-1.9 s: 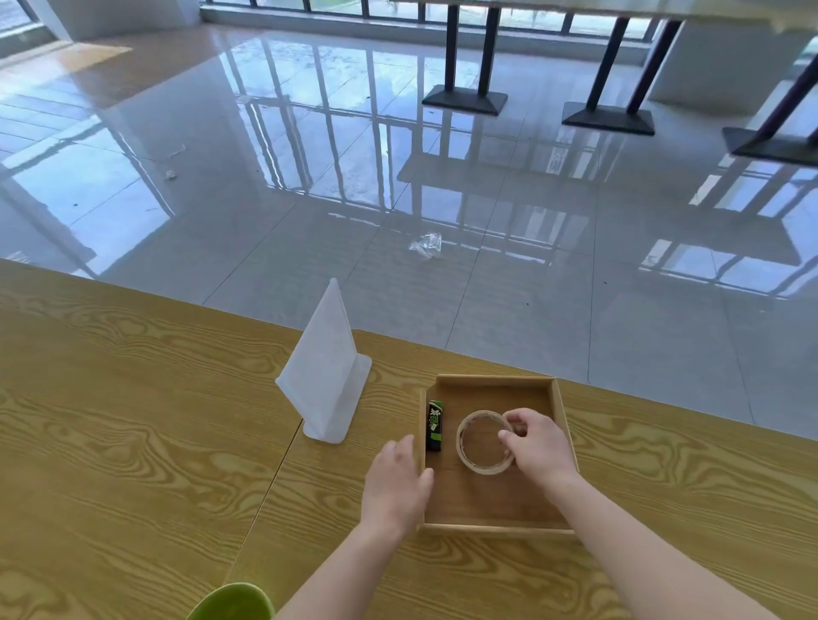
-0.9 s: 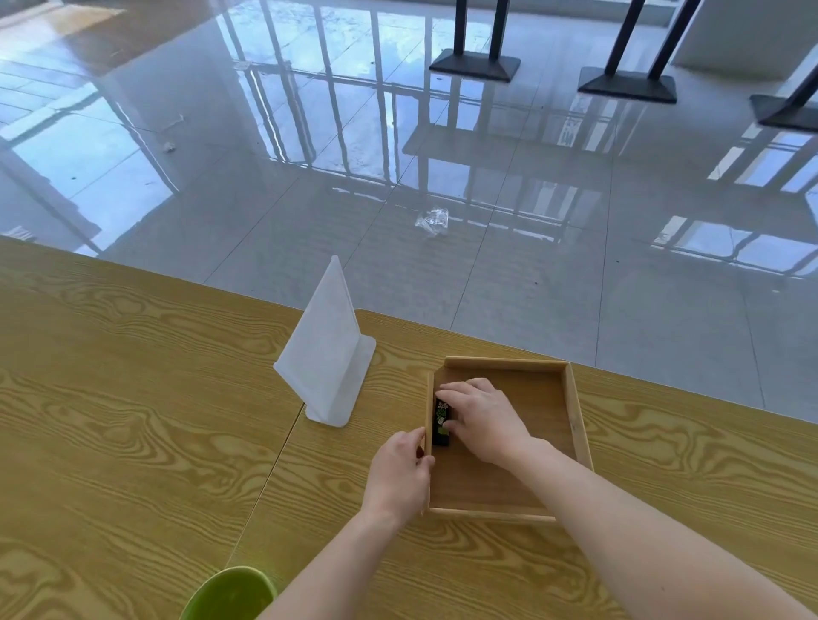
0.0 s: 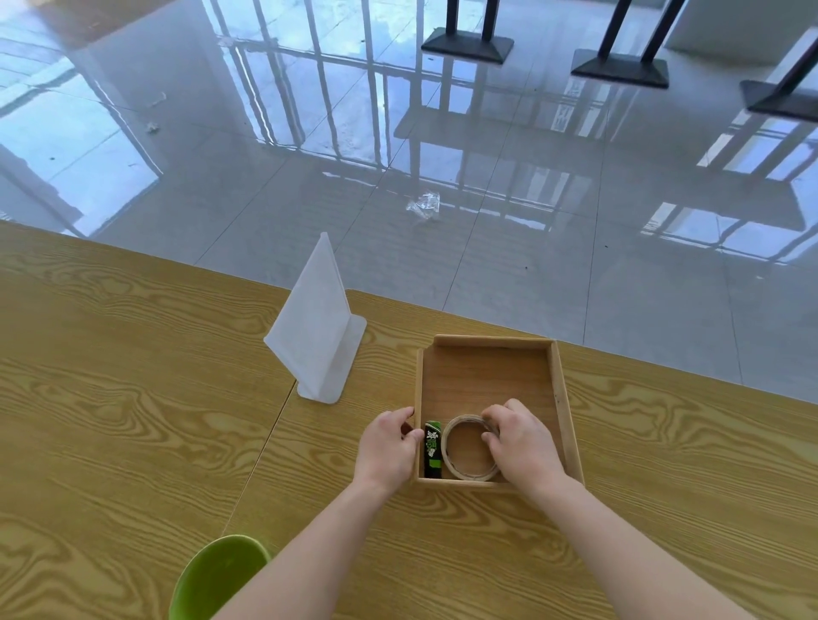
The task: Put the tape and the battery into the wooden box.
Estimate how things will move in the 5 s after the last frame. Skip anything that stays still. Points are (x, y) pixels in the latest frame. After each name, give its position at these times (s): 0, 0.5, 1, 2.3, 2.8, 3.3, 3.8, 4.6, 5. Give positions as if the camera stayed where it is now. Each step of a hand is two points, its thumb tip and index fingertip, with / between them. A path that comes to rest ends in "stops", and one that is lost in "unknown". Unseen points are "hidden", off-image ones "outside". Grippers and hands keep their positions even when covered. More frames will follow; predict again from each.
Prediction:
roll of clear tape: (472, 447) (490, 425) (490, 425) (490, 425) (479, 396) (426, 403) (400, 352) stops
black and green battery: (432, 449) (432, 449) (432, 449) (432, 449) (505, 378) (460, 389) (435, 356) stops
shallow wooden box: (495, 412) (495, 418) (512, 449) (479, 453) (479, 443) (482, 441) (475, 442) (468, 445) (439, 410)
left hand: (420, 424)/(410, 399) (420, 416)/(415, 425) (449, 361)/(445, 336) (415, 451)/(382, 418) (406, 413)/(386, 376) (403, 426)/(385, 383) (438, 427)/(381, 378) (389, 439)/(380, 406) (356, 440)/(346, 417)
right hand: (486, 430)/(483, 415) (541, 367)/(541, 334) (587, 449)/(594, 457) (507, 432)/(510, 408) (473, 421)/(488, 383) (432, 432)/(439, 413) (501, 423)/(505, 388) (535, 452)/(543, 442) (508, 423)/(515, 426)

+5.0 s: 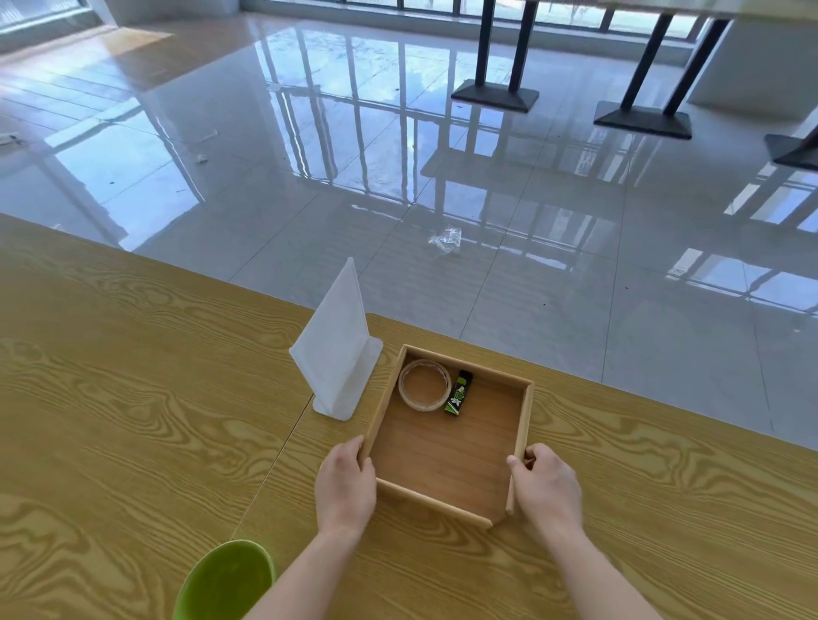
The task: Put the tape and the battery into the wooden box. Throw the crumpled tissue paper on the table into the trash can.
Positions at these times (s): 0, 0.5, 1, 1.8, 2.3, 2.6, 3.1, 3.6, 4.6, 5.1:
shallow wooden box: (449, 433) (447, 422) (443, 421) (441, 422) (441, 421) (438, 411) stops
left hand: (366, 457)/(358, 433) (358, 439)/(355, 421) (352, 443)/(357, 434) (350, 441)/(351, 425) (366, 441)/(354, 406) (384, 441)/(371, 396) (429, 456)/(426, 399) (568, 540)/(580, 464) outside outside
right hand: (516, 452)/(524, 456) (509, 438)/(518, 438) (502, 435)/(514, 435) (497, 441)/(512, 439) (498, 439)/(517, 434) (494, 445)/(514, 426) (517, 484)/(549, 447) (664, 591)/(710, 552) outside outside

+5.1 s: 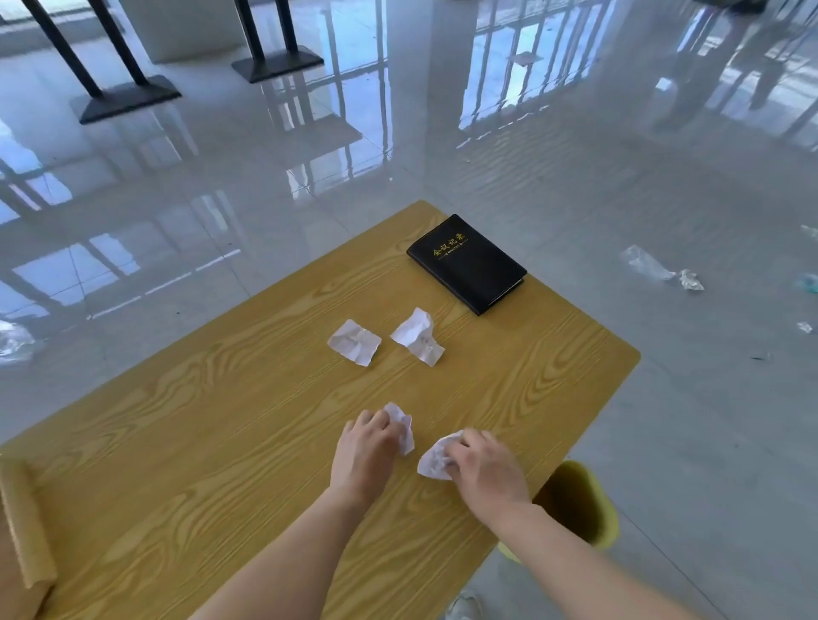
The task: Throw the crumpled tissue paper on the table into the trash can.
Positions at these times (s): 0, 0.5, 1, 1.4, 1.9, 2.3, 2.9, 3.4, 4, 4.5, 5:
crumpled white tissue wad: (440, 458) (465, 449) (572, 464) (621, 490) (590, 537) (550, 533) (542, 519) (528, 507) stops
crumpled white tissue piece: (400, 428) (406, 431) (512, 455) (582, 502) (542, 551) (528, 536) (522, 526) (519, 514) stops
left hand: (394, 440)/(402, 438) (395, 448)/(399, 453) (529, 483)/(544, 493) (632, 541)/(649, 542) (571, 553)/(575, 558) (550, 531)/(555, 536) (541, 520)/(541, 518) (546, 516)/(549, 508) (633, 533)/(619, 505) (633, 518)/(611, 478) (455, 482)/(437, 448)
right hand: (449, 456)/(445, 445) (484, 457)/(480, 456) (617, 491)/(619, 502) (690, 517)/(692, 527) (633, 543)/(633, 550) (590, 533)/(588, 538) (584, 521)/(578, 517) (589, 524)/(589, 519) (658, 525)/(660, 509) (701, 497)/(693, 469) (544, 443)/(540, 401)

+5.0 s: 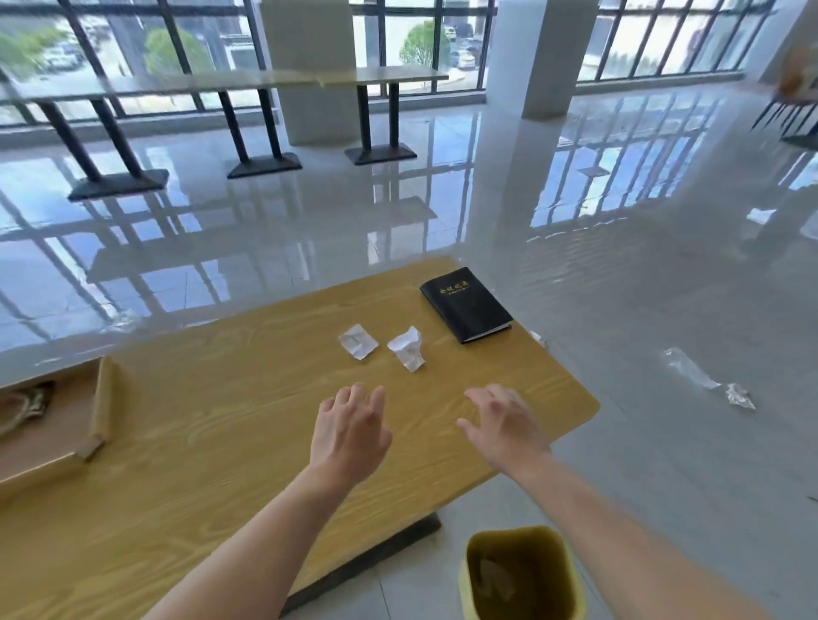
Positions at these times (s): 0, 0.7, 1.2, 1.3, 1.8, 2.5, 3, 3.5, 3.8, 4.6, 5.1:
squarish creased white tissue: (358, 341) (358, 341) (360, 342) (361, 345) (363, 353) (368, 361) (370, 352) (369, 374) (395, 394) (533, 470) (574, 539)
twisted crumpled white tissue: (406, 348) (406, 348) (402, 348) (399, 356) (401, 366) (403, 366) (406, 363) (416, 390) (442, 418) (572, 490) (618, 559)
left hand: (382, 424)/(378, 399) (331, 376)/(328, 360) (354, 345)/(354, 337) (357, 341)/(357, 333) (369, 349)/(366, 336) (350, 347)/(360, 347) (353, 338)/(359, 338) (346, 359)/(355, 356) (370, 379)/(382, 377) (527, 455)/(537, 459) (583, 526)/(589, 522)
right hand: (458, 416)/(467, 389) (388, 374)/(397, 355) (403, 343)/(399, 332) (403, 342)/(397, 333) (408, 351)/(401, 344) (403, 341)/(402, 349) (405, 335)/(407, 345) (414, 363)/(416, 372) (439, 390)/(442, 397) (589, 478)/(593, 491) (638, 539)/(652, 559)

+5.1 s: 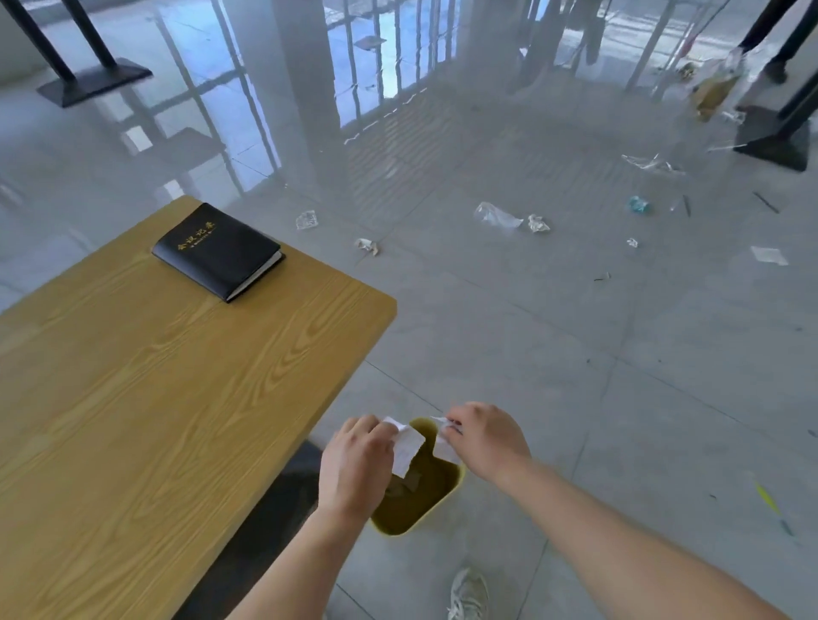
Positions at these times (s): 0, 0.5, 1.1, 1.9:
squarish creased white tissue: (404, 446) (405, 483) (403, 476) (408, 470)
twisted crumpled white tissue: (445, 440) (446, 477) (427, 475) (429, 458)
left hand: (394, 440)/(400, 432) (402, 502)/(401, 484) (393, 483)/(398, 477) (400, 472)/(404, 465)
right hand: (446, 420)/(460, 433) (447, 457)/(450, 466) (430, 458)/(432, 466) (430, 463)/(429, 454)

